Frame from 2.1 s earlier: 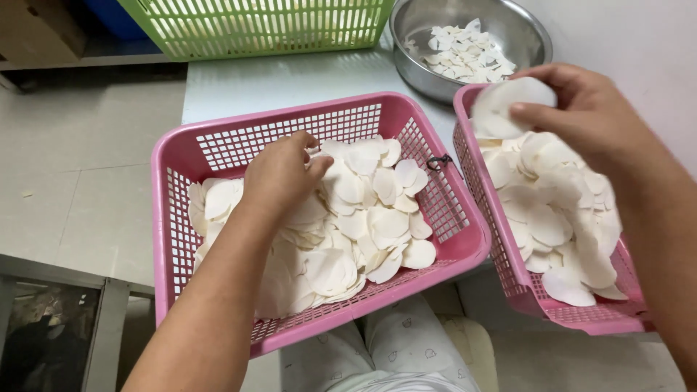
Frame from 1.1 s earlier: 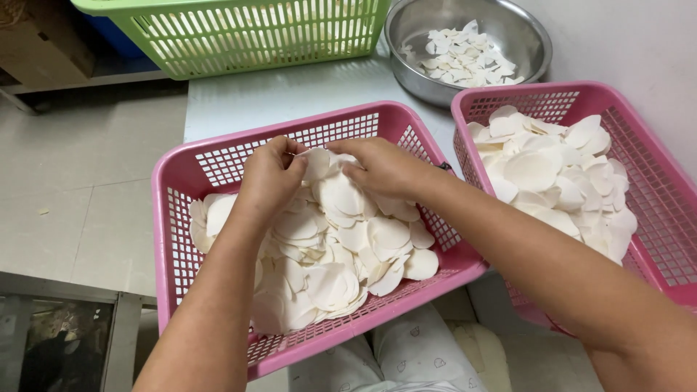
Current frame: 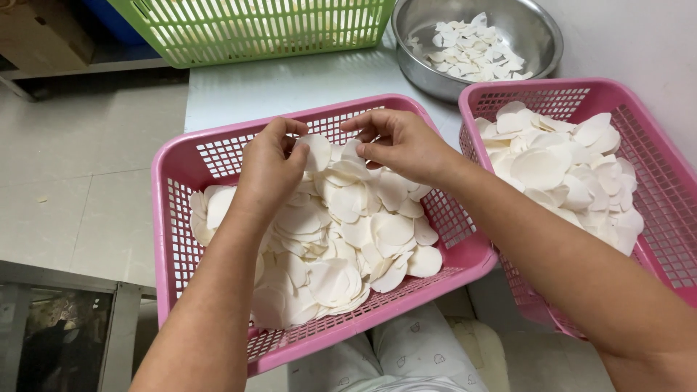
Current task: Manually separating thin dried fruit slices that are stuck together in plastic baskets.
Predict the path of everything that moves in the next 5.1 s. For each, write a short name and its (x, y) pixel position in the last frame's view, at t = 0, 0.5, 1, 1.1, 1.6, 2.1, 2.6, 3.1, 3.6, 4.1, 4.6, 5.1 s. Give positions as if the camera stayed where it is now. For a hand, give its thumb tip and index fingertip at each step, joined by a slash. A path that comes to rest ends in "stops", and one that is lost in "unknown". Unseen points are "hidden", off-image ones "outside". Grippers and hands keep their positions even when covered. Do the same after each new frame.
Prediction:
stack of white dried slices: (315, 151) (316, 143) (364, 131) (372, 124) (371, 128) (366, 147) (350, 169) (350, 161) (430, 90) (543, 175) stops
small bunch of white dried slices: hidden hidden hidden hidden hidden hidden hidden hidden hidden hidden (333, 170) (345, 153)
left hand: (303, 151)/(307, 133) (304, 150)/(309, 127) (335, 189)/(330, 161) (336, 199)/(329, 169) (328, 199)/(328, 175) (330, 182)/(335, 159) (326, 165)/(337, 147) (330, 153)/(325, 133) (335, 188)/(337, 168) (337, 155)/(330, 160) (320, 149)/(327, 150) (310, 142)/(317, 135)
right hand: (360, 150)/(344, 127) (367, 137)/(351, 124) (374, 126)/(371, 116) (381, 121)/(375, 110) (367, 130)/(372, 115) (355, 134)/(355, 120) (351, 148)/(346, 149) (354, 127)/(337, 137) (435, 89)/(427, 59) (536, 140)/(527, 109) (346, 171)/(342, 147) (371, 141)/(370, 132)

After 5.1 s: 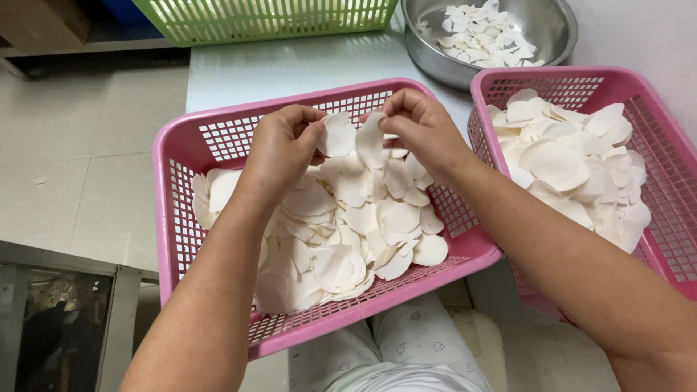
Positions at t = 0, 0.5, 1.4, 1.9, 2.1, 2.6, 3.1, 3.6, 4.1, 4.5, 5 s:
small bunch of white dried slices: (353, 138) (354, 125) (360, 140) (360, 141) (357, 138) (356, 138) (347, 136) (360, 138) (542, 113) (574, 147) hidden
left hand: (318, 126)/(324, 119) (313, 116)/(318, 107) (349, 145)/(358, 140) (341, 137)/(348, 130) (336, 131)/(344, 123) (331, 130)/(339, 121) (310, 115)/(318, 108) (331, 128)/(338, 120) (331, 164)/(329, 147) (334, 162)/(326, 152) (330, 168)/(329, 150)
right hand: (381, 126)/(379, 117) (381, 127)/(376, 110) (357, 140)/(356, 133) (370, 145)/(359, 126) (372, 145)/(359, 128) (363, 155)/(359, 137) (367, 156)/(355, 140) (366, 131)/(367, 128) (556, 111)/(545, 113) (585, 137)/(569, 135) (556, 159)/(561, 145)

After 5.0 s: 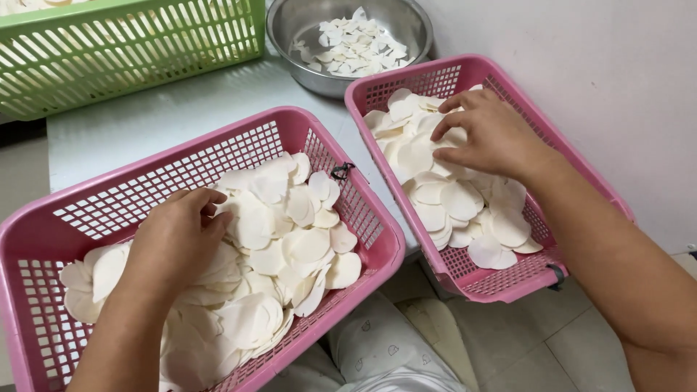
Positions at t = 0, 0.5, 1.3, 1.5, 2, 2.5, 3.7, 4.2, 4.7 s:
broken white slice fragment: hidden hidden (423, 129) (389, 21) hidden hidden hidden hidden hidden
stack of round white dried slices: hidden hidden hidden hidden hidden (234, 203) (233, 186) (230, 189) (215, 200)
left hand: (225, 222)/(222, 202) (223, 224)/(220, 203) (229, 218)/(220, 207) (230, 223)/(224, 208) (230, 225)/(223, 199) (234, 223)/(230, 187) (217, 199)/(204, 174) (224, 191)/(228, 174) (191, 178)/(215, 167)
right hand: (439, 155)/(440, 141) (434, 156)/(431, 148) (437, 118)/(432, 113) (421, 19)/(424, 7) (272, 190)/(248, 172) (257, 216)/(230, 186) (247, 184)/(241, 180) (246, 185)/(233, 184) (242, 192)/(234, 177)

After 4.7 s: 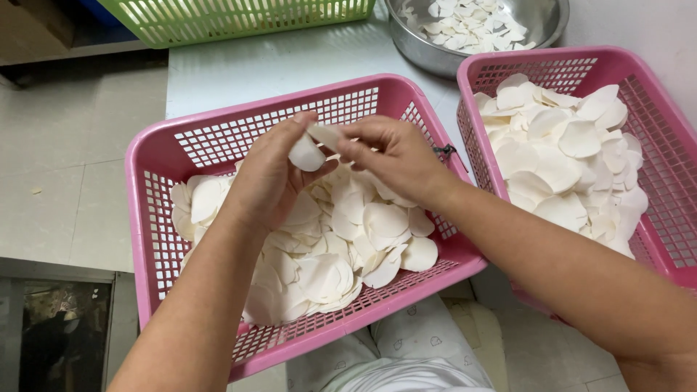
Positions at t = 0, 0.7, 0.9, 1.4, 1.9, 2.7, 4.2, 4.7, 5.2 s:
stack of round white dried slices: (314, 146) (327, 137) (322, 135) (325, 141) (298, 123) (491, 74) (586, 136) stops
clump of white dried slices: hidden hidden hidden hidden hidden hidden (373, 223) (394, 227) (372, 183)
left hand: (300, 119)/(317, 113) (304, 134)/(318, 108) (303, 139)/(307, 107) (334, 137)/(337, 105) (286, 118)/(293, 95) (280, 200)/(289, 167) (304, 149)/(314, 127) (321, 167)/(323, 142) (324, 172)/(332, 149)
right hand: (344, 143)/(336, 126) (355, 122)/(345, 114) (355, 125)/(347, 115) (340, 147)/(334, 131) (359, 125)/(357, 119) (495, 95)/(485, 75) (381, 216)/(369, 214) (392, 227)/(380, 221) (384, 164)/(372, 149)

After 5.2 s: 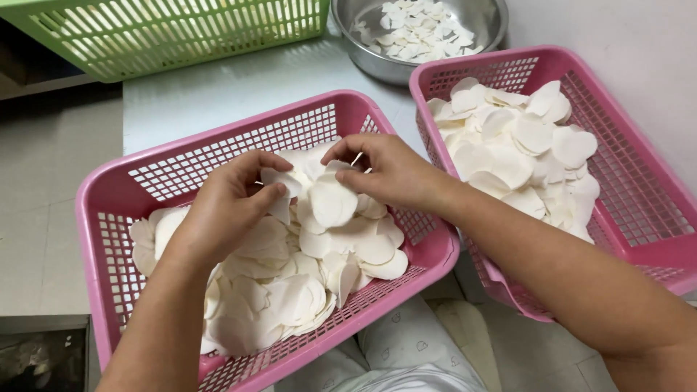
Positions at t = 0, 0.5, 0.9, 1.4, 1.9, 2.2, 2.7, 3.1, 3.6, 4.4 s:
clump of white dried slices: (331, 198) (313, 175) (306, 175) (308, 180) (318, 169) (323, 163) (315, 168) (321, 166) (328, 149) (488, 47)
oval white dried slices: hidden hidden hidden hidden hidden hidden hidden hidden (291, 159) (283, 146)
left hand: (282, 193)/(288, 168) (320, 197)/(295, 176) (321, 184)/(287, 163) (294, 192)/(296, 167) (298, 184)/(305, 173) (310, 185)/(309, 178) (295, 169)/(302, 164) (294, 168)/(300, 159) (276, 161)/(286, 153) (265, 153)/(272, 141)
right hand: (341, 179)/(328, 165) (330, 170)/(318, 148) (325, 174)/(310, 153) (326, 170)/(313, 148) (330, 159)/(321, 133) (329, 158)/(314, 140) (318, 185)/(324, 161) (331, 172)/(326, 151) (340, 159)/(327, 128) (503, 82)/(497, 52)

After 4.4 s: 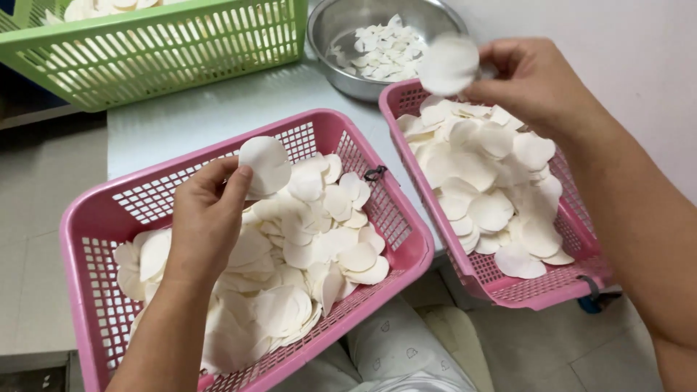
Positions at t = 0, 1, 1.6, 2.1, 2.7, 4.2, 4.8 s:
oval white dried slices: (264, 166) (286, 176) (308, 173) (299, 182) (301, 188) (479, 143) (479, 143)
curled clump of white dried slices: hidden hidden hidden hidden hidden (231, 208) (272, 198)
left hand: (246, 173)/(253, 161) (268, 181)/(277, 168) (274, 195)/(286, 163) (268, 193)/(270, 152) (279, 188)/(279, 172) (213, 197)/(224, 205) (241, 181)/(248, 167)
right hand: (465, 97)/(458, 70) (470, 120)/(462, 98) (323, 171)/(322, 154) (316, 190)/(315, 161) (302, 205)/(301, 164) (292, 234)/(279, 220) (290, 195)/(282, 180)

